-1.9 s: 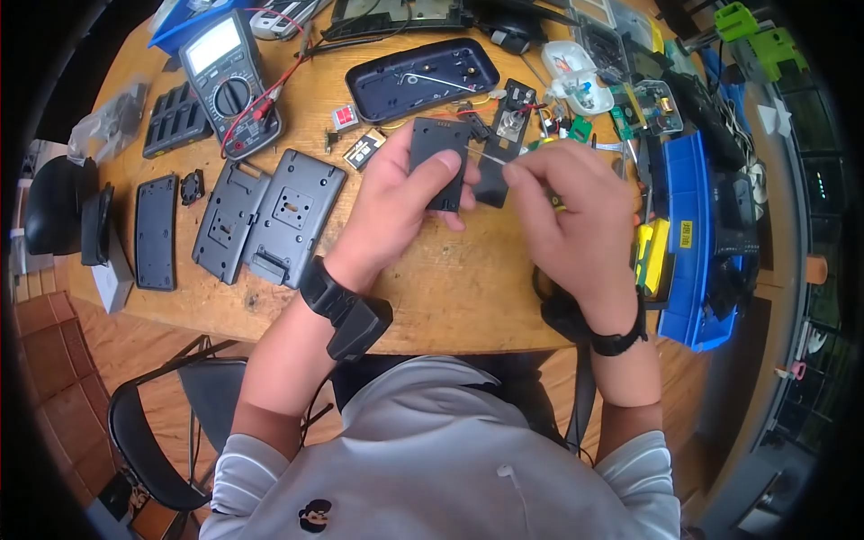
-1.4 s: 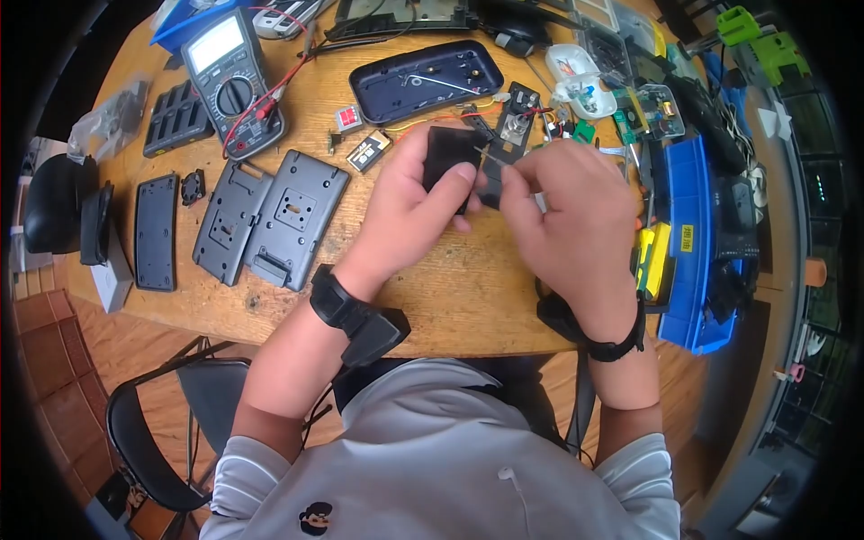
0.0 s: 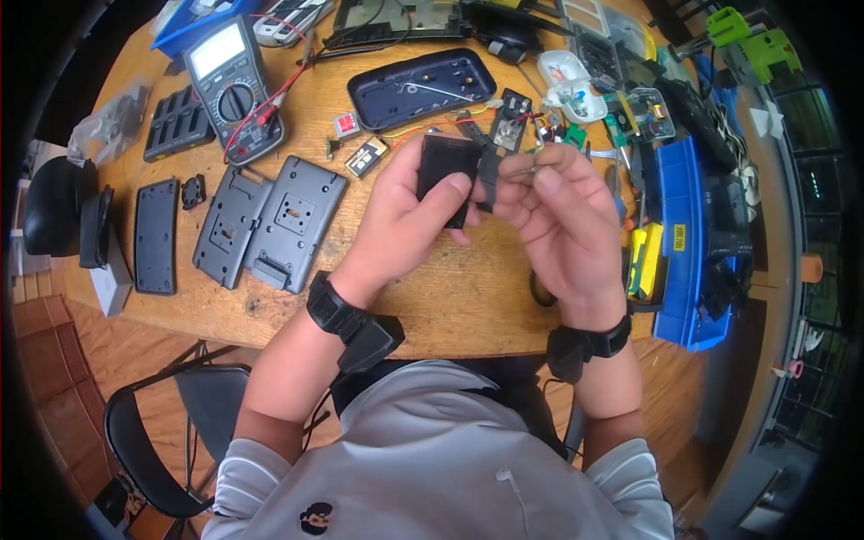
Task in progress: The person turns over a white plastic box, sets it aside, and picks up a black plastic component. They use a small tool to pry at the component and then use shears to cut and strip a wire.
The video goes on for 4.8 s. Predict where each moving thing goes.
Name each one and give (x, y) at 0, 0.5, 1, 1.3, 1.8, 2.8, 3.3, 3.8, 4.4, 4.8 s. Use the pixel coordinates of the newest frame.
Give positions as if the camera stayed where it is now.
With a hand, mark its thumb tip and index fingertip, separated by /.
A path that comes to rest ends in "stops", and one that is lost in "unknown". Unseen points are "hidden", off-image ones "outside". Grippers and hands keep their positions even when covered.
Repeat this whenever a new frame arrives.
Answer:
small metal prying bit: hidden hidden hidden hidden hidden (555, 120) (514, 151) (486, 168) (478, 166) (476, 166)
right hand: (554, 172)/(538, 160) (697, 87)/(688, 79) (630, 66)/(632, 64) (623, 72)/(625, 66) (616, 54)/(619, 52) (561, 134)/(564, 117) (536, 177)/(539, 153) (504, 185)/(514, 175) (498, 188)/(503, 174) (500, 196)/(495, 173)

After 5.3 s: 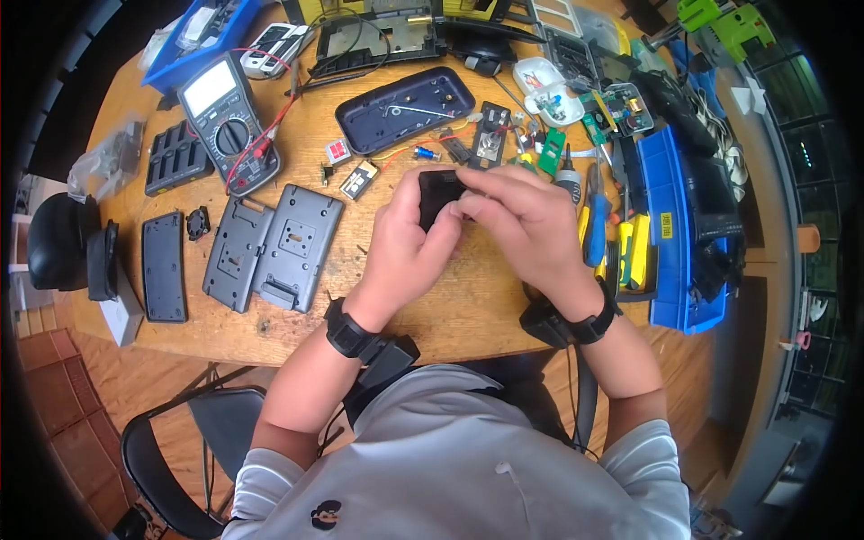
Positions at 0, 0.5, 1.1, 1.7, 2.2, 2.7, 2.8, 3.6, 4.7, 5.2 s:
black plastic battery plate: (440, 194) (445, 197) (447, 209) (465, 236) (468, 242) (449, 228) (451, 225) (454, 213) (453, 236) (456, 249)
left hand: (457, 206)/(453, 180) (459, 206)/(460, 186) (458, 218)/(460, 208) (469, 253)/(476, 239) (480, 255)/(499, 218) (469, 224)/(478, 213) (470, 222)/(479, 209) (468, 220)/(479, 186) (461, 211)/(469, 204) (470, 227)/(474, 219)
right hand: (466, 205)/(467, 182) (461, 197)/(491, 209) (473, 214)/(498, 214) (509, 261)/(515, 253) (490, 249)/(515, 241) (477, 237)/(500, 235) (482, 237)/(502, 238) (482, 231)/(506, 238) (481, 220)/(494, 221) (488, 234)/(496, 226)

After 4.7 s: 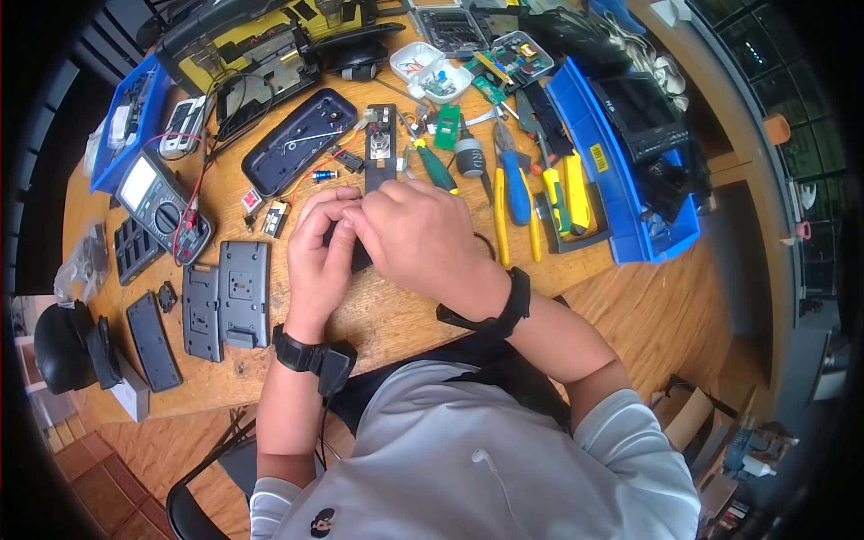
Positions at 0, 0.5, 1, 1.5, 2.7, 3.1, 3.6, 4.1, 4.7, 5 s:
black plastic battery plate: (351, 243) (358, 254) (367, 259) (369, 261) (347, 246) (352, 250) (365, 249) (361, 239) (337, 242) (322, 239)
green and yellow screwdriver: (431, 162) (431, 162) (431, 162) (431, 162) (431, 162) (431, 162) (431, 162) (431, 162) (427, 162) (487, 147)
small metal prying bit: hidden hidden hidden (398, 230) (337, 206) (338, 202) (319, 193) hidden hidden hidden
left hand: (351, 219)/(357, 209) (364, 230)/(367, 222) (389, 249)/(385, 241) (381, 239)/(385, 238) (342, 212)/(345, 209) (340, 215)/(338, 209) (317, 205)/(326, 185) (310, 220)/(360, 206) (342, 225)/(361, 211) (326, 222)/(344, 203)
right hand: (361, 222)/(374, 218) (371, 232)/(377, 222) (395, 250)/(401, 241) (388, 250)/(409, 237) (364, 260)/(368, 224) (368, 259)/(361, 265) (382, 265)/(371, 256) (378, 256)/(366, 255) (436, 192)/(458, 185) (487, 187)/(494, 165)

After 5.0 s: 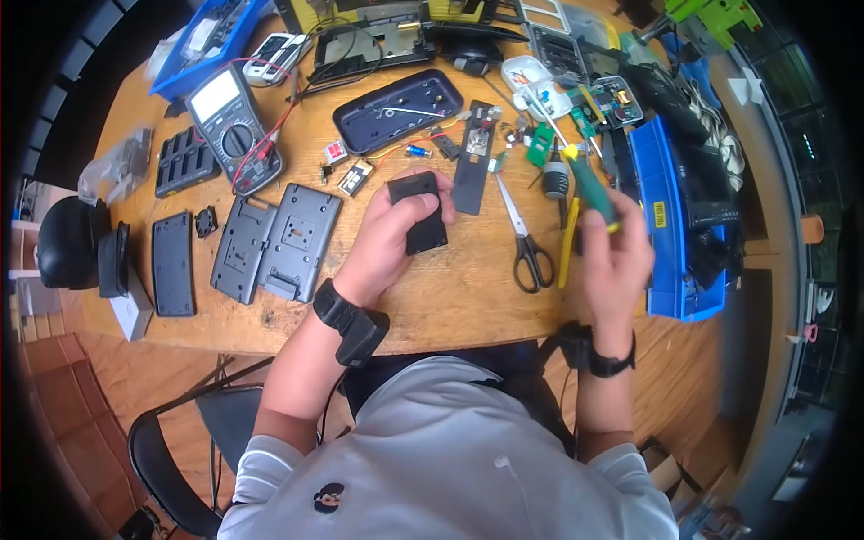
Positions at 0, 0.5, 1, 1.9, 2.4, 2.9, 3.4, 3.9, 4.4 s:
black plastic battery plate: (419, 212) (418, 211) (420, 205) (425, 213) (431, 227) (435, 222) (430, 228) (435, 231) (436, 241)
green and yellow screwdriver: (585, 177) (537, 244) (557, 249) (525, 191) stops
small metal prying bit: hidden hidden hidden hidden hidden (481, 218) (463, 217) (473, 210) (472, 217)
left hand: (432, 197)/(449, 184) (440, 204)/(447, 185) (441, 204)/(447, 186) (408, 172)/(457, 187) (411, 179)/(480, 194) (448, 194)/(462, 174) (416, 176)/(453, 191) (452, 207)/(461, 199) (461, 222)/(463, 216)
right hand: (580, 214)/(590, 196) (566, 277)/(572, 243) (572, 278)/(589, 249) (512, 237)/(534, 221) (472, 238)/(467, 206) (486, 240)/(482, 209) (477, 212)/(480, 213) (482, 205)/(488, 226) (483, 206)/(484, 215)

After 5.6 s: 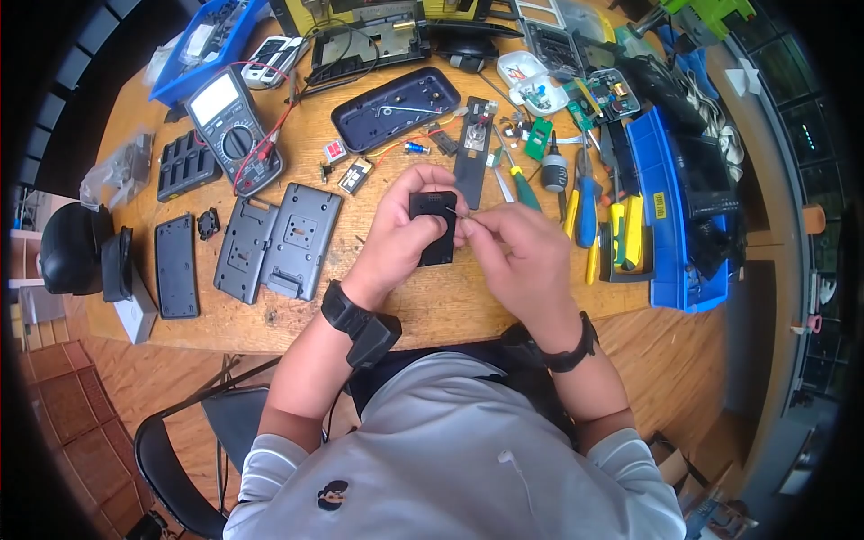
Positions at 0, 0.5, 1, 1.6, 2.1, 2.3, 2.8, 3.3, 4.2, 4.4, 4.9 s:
black plastic battery plate: (433, 225) (440, 222) (442, 218) (461, 240) (461, 241) (460, 242) (458, 241) (448, 230) (445, 222) stops
left hand: (440, 224)/(453, 179) (449, 226)/(456, 183) (453, 224)/(455, 194) (467, 219)/(474, 208) (469, 216)/(473, 211) (468, 217)/(472, 212) (465, 212)/(471, 209) (447, 194)/(450, 193) (442, 187)/(443, 187) stops
right hand: (468, 228)/(475, 227) (470, 228)/(480, 225) (472, 227)/(479, 225) (490, 230)/(495, 226) (487, 222)/(495, 216) (486, 221)/(493, 216) (505, 225)/(506, 210) (491, 267)/(490, 258) (530, 249)/(530, 243) (526, 250)/(526, 244) (521, 252)/(522, 244)

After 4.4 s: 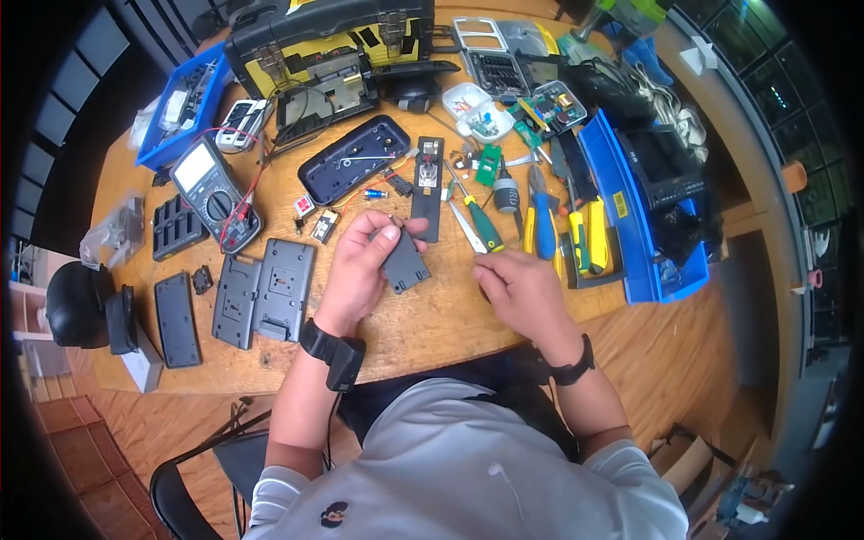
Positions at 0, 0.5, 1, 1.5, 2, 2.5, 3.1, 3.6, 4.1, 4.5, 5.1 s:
black plastic battery plate: (401, 259) (401, 260) (403, 259) (406, 261) (406, 264) (414, 271) (416, 271) (416, 270) (411, 268) (414, 271) (419, 272)
black tweezers: (518, 221) (518, 221) (518, 221) (523, 202) (528, 180) (447, 206) (400, 230) (407, 230) stops
left hand: (392, 228)/(394, 228) (392, 228)/(394, 228) (394, 228)/(399, 228) (397, 229)/(400, 229) (399, 232)/(400, 232) (412, 240)/(415, 240) (411, 242)/(417, 237) (409, 240)/(413, 242) (408, 240)/(411, 237) (410, 242)/(414, 242) (416, 246)/(419, 245)
right hand: (480, 272)/(480, 267) (476, 275)/(477, 267) (511, 239)/(523, 228) (516, 223)/(525, 233) (525, 216)/(528, 227) (458, 241)/(461, 239) (440, 257)/(448, 251) (440, 253)/(437, 230) (429, 262)/(429, 234) (429, 255)/(434, 236) (439, 253)/(452, 249)

